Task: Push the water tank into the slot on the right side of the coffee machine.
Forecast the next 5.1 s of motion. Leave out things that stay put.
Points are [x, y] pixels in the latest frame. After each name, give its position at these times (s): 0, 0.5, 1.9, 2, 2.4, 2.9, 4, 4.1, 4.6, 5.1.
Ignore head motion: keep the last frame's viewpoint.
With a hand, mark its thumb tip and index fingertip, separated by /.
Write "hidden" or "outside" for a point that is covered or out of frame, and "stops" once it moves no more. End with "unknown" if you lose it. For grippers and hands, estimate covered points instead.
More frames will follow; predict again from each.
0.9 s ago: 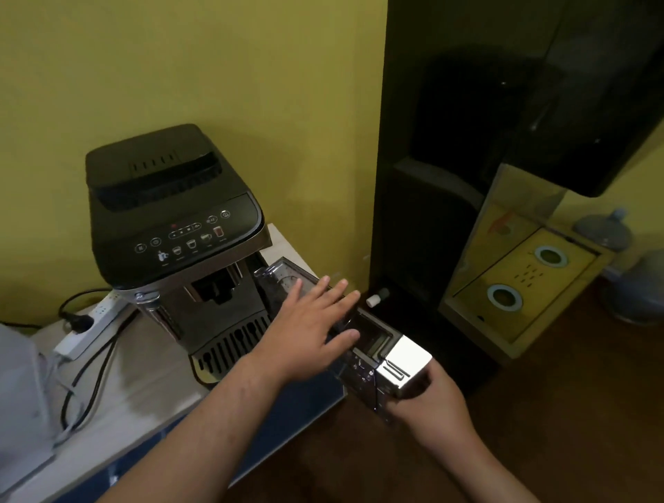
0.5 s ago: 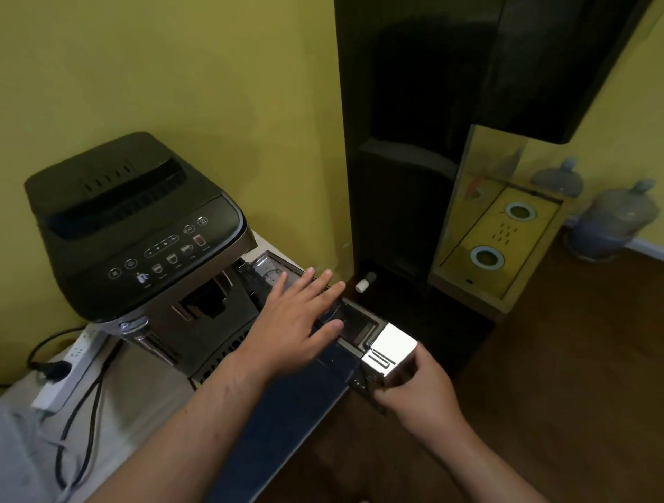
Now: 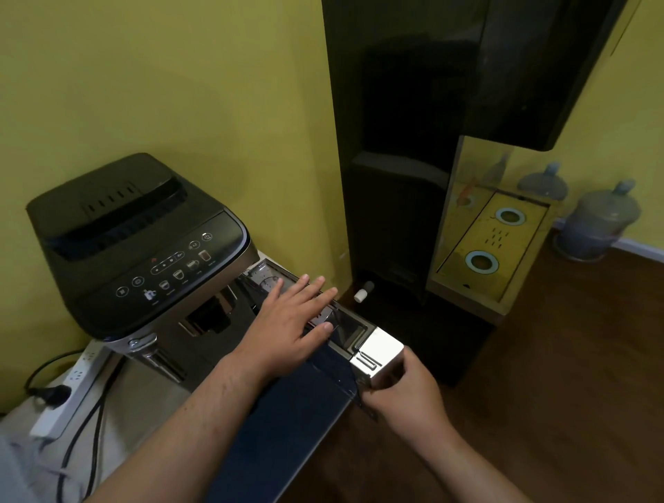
clear water tank with chrome end: [329, 324] [314, 321] [287, 307] [288, 306] [288, 306] [282, 300] [265, 291] [267, 294] [268, 298] [260, 294]
left hand: [329, 319]/[336, 284] [313, 316]/[322, 280] [143, 310]/[63, 314] [137, 304]/[93, 310] [138, 304]/[111, 300] [138, 301]/[111, 299] [138, 305]/[108, 301] [149, 309]/[110, 302] [158, 318]/[116, 308] [158, 316]/[115, 308]
right hand: [355, 394]/[371, 348] [337, 388]/[353, 348] [310, 360]/[322, 329] [310, 359]/[321, 328] [302, 358]/[315, 323] [288, 346]/[303, 315] [254, 319]/[273, 295] [260, 319]/[275, 299] [265, 291]/[265, 283] [249, 279]/[247, 274]

